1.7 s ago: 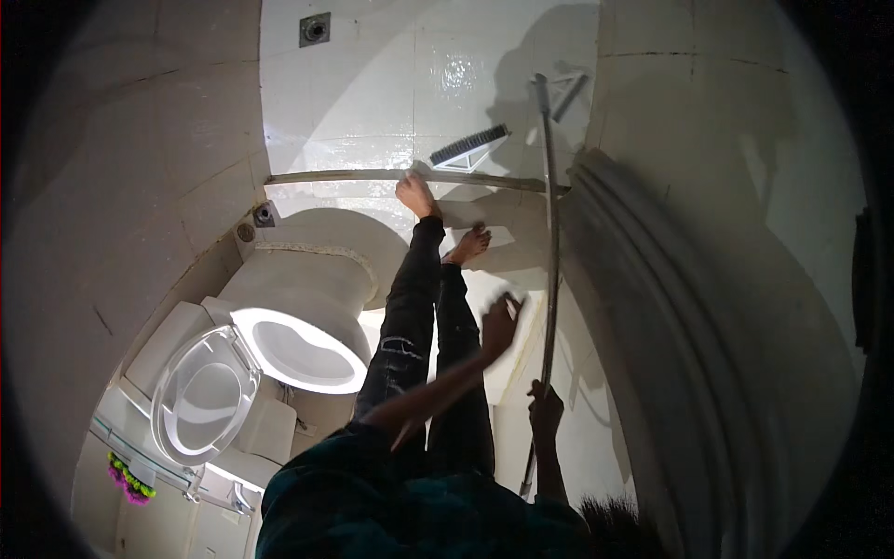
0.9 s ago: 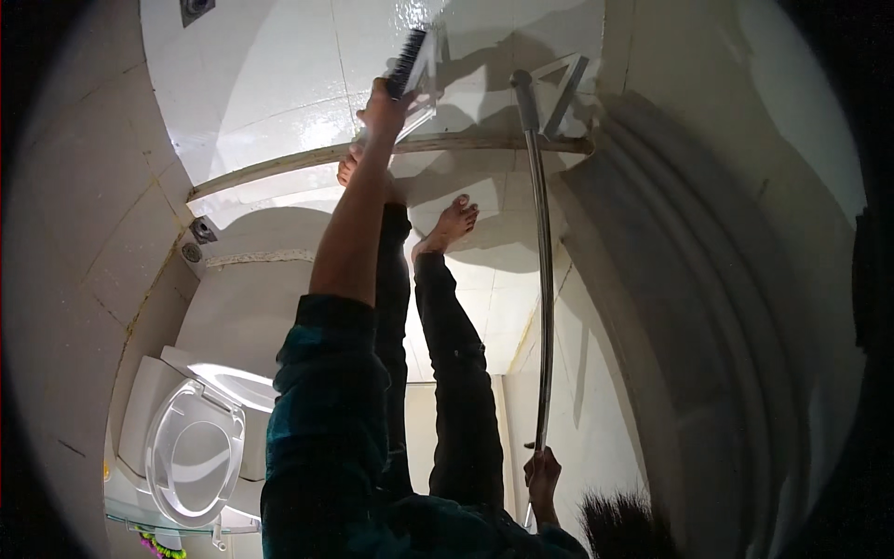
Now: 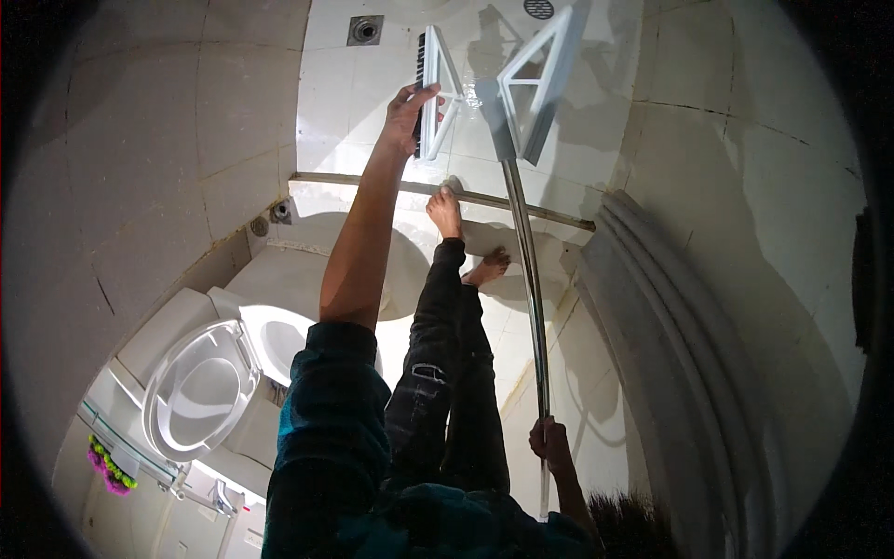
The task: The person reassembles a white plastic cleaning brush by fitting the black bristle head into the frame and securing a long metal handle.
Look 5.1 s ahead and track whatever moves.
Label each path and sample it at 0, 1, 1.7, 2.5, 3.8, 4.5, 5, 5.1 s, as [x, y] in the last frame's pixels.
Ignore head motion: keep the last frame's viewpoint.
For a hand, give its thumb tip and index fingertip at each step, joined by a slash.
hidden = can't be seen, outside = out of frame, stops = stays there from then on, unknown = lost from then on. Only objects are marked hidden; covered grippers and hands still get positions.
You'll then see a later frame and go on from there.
white triangular brush head with black bristles: [432, 92] [424, 58] [478, 118] [347, 89] [152, 306] [161, 408] stops
white squeegee with long metal handle: [514, 189] [498, 183] [511, 237] [523, 261] [378, 240] [387, 345] [381, 352] [379, 355]
left hand: [438, 88]/[428, 87] [439, 58]/[428, 49] [474, 143]/[473, 114] [350, 109]/[336, 94] [164, 292]/[172, 280] [183, 414]/[170, 378] [190, 424]/[161, 386] [192, 424]/[163, 384]
right hand: [551, 417]/[540, 441] [557, 425]/[545, 455] [506, 348]/[499, 331] [506, 319]/[496, 323] [426, 373]/[422, 346] [395, 375]/[397, 351] [389, 375]/[393, 356] [384, 381]/[387, 361]

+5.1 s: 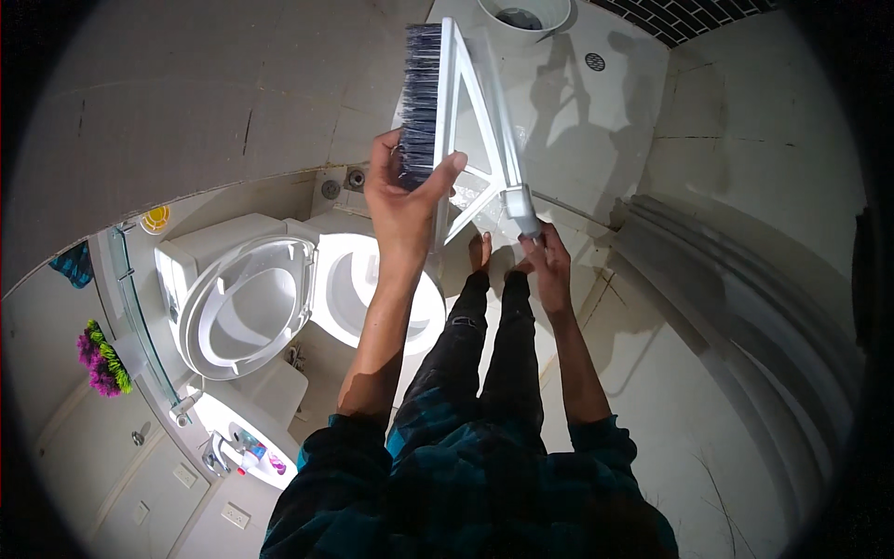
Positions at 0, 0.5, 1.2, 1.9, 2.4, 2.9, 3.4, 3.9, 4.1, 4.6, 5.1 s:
white triangular brush head with black bristles: [444, 130] [427, 136] [417, 126] [467, 197] [460, 188] [479, 195] [471, 223] [467, 216] [462, 205] [483, 214] [451, 209]
white squeegee with long metal handle: [525, 221] [546, 181] [507, 171] [521, 183] [514, 189] [521, 206] [524, 211] [530, 206] [527, 208] [528, 216] [511, 222]
left hand: [459, 157]/[423, 136] [444, 138]/[425, 140] [457, 142]/[426, 128] [467, 193]/[477, 189] [457, 188]/[471, 185] [470, 192]/[487, 186] [468, 221]/[479, 218] [463, 216]/[480, 212] [461, 205]/[477, 201] [473, 213]/[488, 205] [459, 228]/[467, 226]
right hand: [525, 240]/[526, 230] [524, 208]/[526, 213] [507, 192]/[500, 204] [524, 208]/[513, 213] [517, 211]/[511, 228] [514, 232]/[512, 244] [522, 241]/[522, 248] [526, 237]/[526, 240] [525, 238]/[523, 242] [521, 246]/[525, 248] [513, 260]/[519, 253]

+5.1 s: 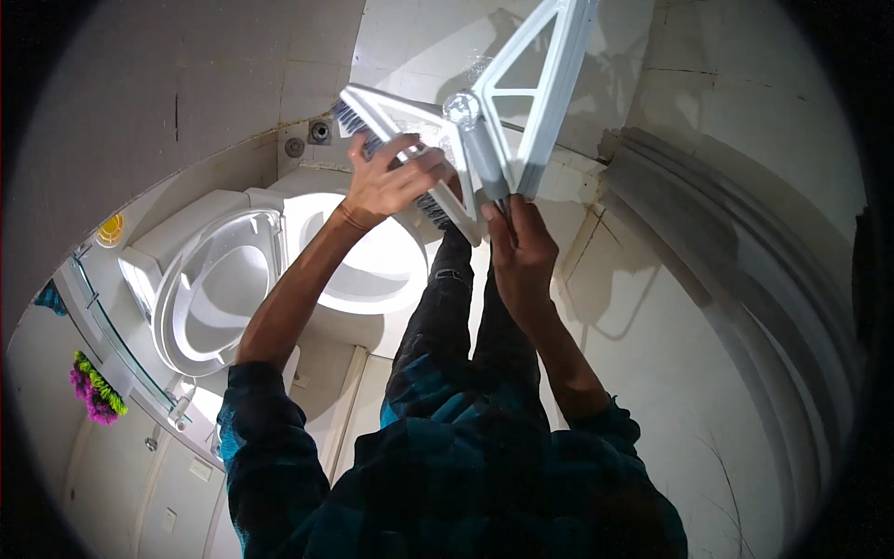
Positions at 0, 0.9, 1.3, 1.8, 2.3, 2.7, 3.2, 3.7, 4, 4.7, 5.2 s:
white triangular brush head with black bristles: [415, 158] [467, 173] [467, 180] [486, 129] [455, 166] [478, 179] [475, 175] [482, 163] [480, 156] [438, 169] [403, 152]
white squeegee with long metal handle: [487, 168] [528, 171] [517, 159] [482, 177] [469, 225] [477, 220] [481, 231] [544, 182] [548, 152] [518, 126] [495, 147]
left hand: [427, 178]/[436, 175] [458, 148]/[453, 94] [483, 150]/[492, 104] [432, 160]/[448, 114] [522, 81]/[524, 110] [428, 52]/[457, 89] [472, 52]/[492, 100] [488, 50]/[446, 23] [469, 113]/[442, 101] [409, 117]/[445, 114] [388, 101]/[415, 93]
right hand: [493, 213]/[501, 204] [483, 199]/[491, 193] [476, 192]/[487, 188] [489, 199]/[505, 189] [476, 221]/[489, 214] [473, 220]/[492, 207] [479, 216]/[495, 205] [502, 198]/[510, 195] [506, 180]/[514, 185] [534, 146]/[508, 164] [509, 177]/[496, 174]

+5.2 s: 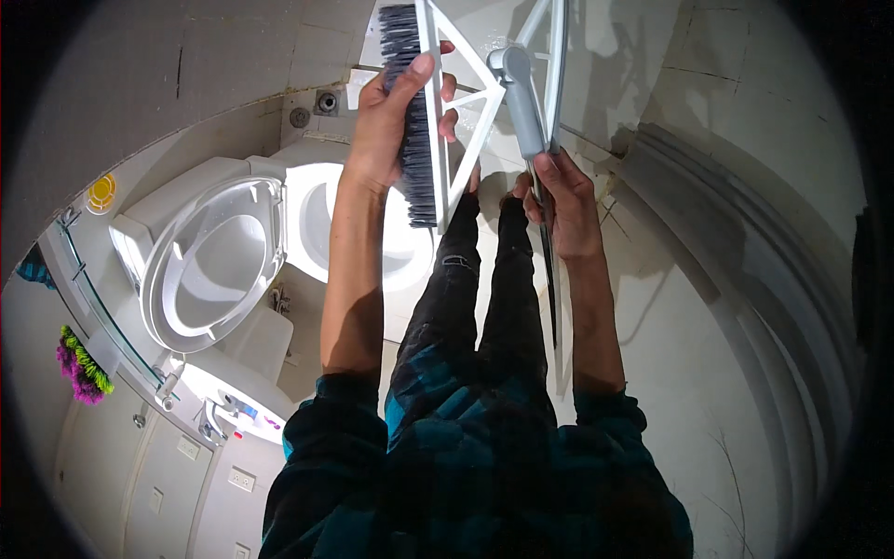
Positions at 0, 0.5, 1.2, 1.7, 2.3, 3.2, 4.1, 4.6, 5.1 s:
white triangular brush head with black bristles: [432, 116] [424, 110] [427, 151] [421, 175] [421, 155] [417, 141] [465, 146] [477, 153] [483, 162]
white squeegee with long metal handle: [527, 123] [481, 145] [543, 163] [551, 163] [533, 142] [497, 143] [512, 142] [537, 149] [542, 151]
left hand: [423, 57]/[449, 55] [435, 53]/[440, 65] [404, 78]/[445, 91] [394, 98]/[442, 111] [417, 80]/[446, 99] [425, 77]/[435, 90] [451, 84]/[458, 101] [464, 114]/[470, 114] [470, 98]/[488, 109]
right hand: [541, 155]/[524, 152] [500, 182]/[496, 176] [565, 172]/[524, 173] [571, 177]/[531, 184] [552, 155]/[523, 167] [510, 164]/[503, 201] [524, 167]/[514, 201] [551, 169]/[534, 202] [551, 170]/[529, 196]

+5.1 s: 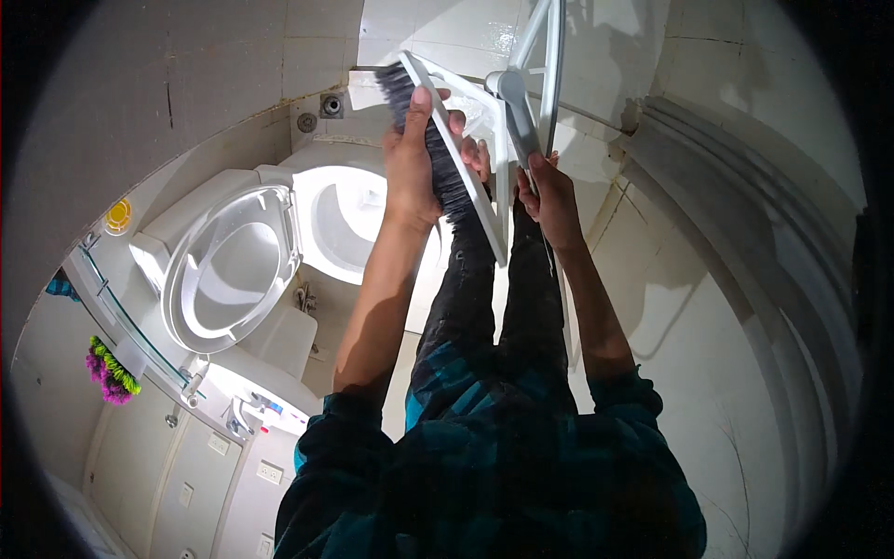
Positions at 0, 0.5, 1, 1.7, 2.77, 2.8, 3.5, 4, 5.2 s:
white triangular brush head with black bristles: [450, 154] [441, 175] [467, 157] [492, 173] [463, 76] [462, 76] [454, 78] [455, 97] [396, 74]
white squeegee with long metal handle: [524, 134] [527, 137] [525, 124] [524, 123] [529, 140] [529, 142] [510, 177] [523, 180] [489, 166]
left hand: [423, 91]/[452, 99] [462, 123]/[475, 131] [459, 122]/[475, 112] [484, 116]/[502, 107] [486, 105]/[493, 92] [491, 109]/[494, 93] [482, 134]/[483, 105] [481, 155]/[484, 125] [450, 119]/[462, 100]
right hand: [534, 153]/[516, 182] [534, 165]/[525, 184] [532, 150]/[528, 178] [533, 153]/[531, 182] [540, 163]/[521, 178] [541, 165]/[522, 178] [503, 192]/[512, 175] [512, 180]/[520, 175] [478, 187]/[491, 166]

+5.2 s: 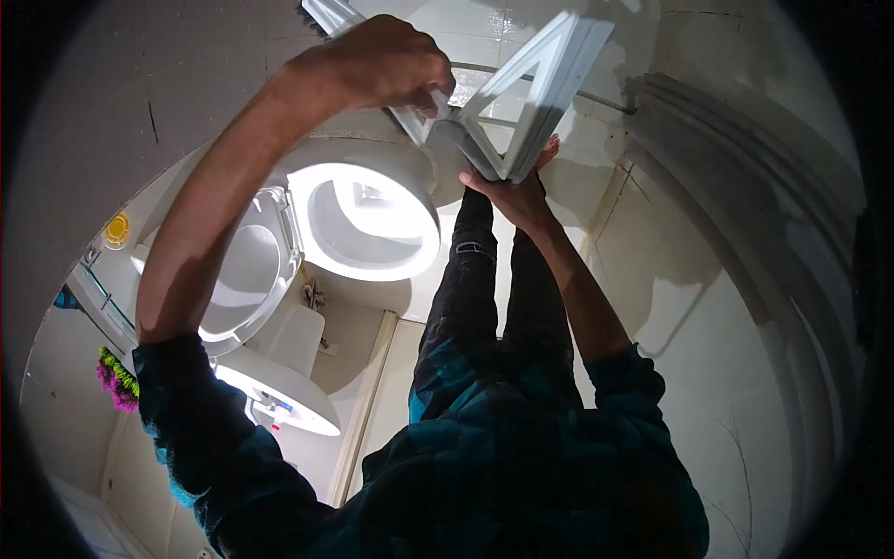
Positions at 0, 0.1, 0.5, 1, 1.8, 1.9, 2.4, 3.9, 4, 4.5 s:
white triangular brush head with black bristles: [366, 67] [362, 76] [366, 108] [407, 157] [349, 81] [375, 65] [416, 43] [463, 62] [457, 65] [465, 57]
white squeegee with long metal handle: [478, 154] [477, 155] [479, 149] [497, 140] [482, 147] [475, 138] [472, 144] [510, 166] [507, 172] [486, 171]
left hand: [427, 107]/[438, 87] [431, 104]/[434, 86] [463, 81]/[442, 73] [437, 105]/[435, 106] [384, 75]/[370, 56] [407, 66]/[394, 42] [445, 59]/[435, 38] [486, 89]/[476, 83] [482, 93]/[471, 86] [464, 91]/[455, 92]
right hand: [468, 176]/[481, 153] [465, 181]/[477, 163] [462, 182]/[472, 168] [471, 167]/[473, 145] [457, 174]/[469, 168] [445, 169]/[461, 155] [449, 164]/[473, 149] [471, 183]/[531, 129] [472, 190]/[516, 135] [462, 187]/[504, 148]

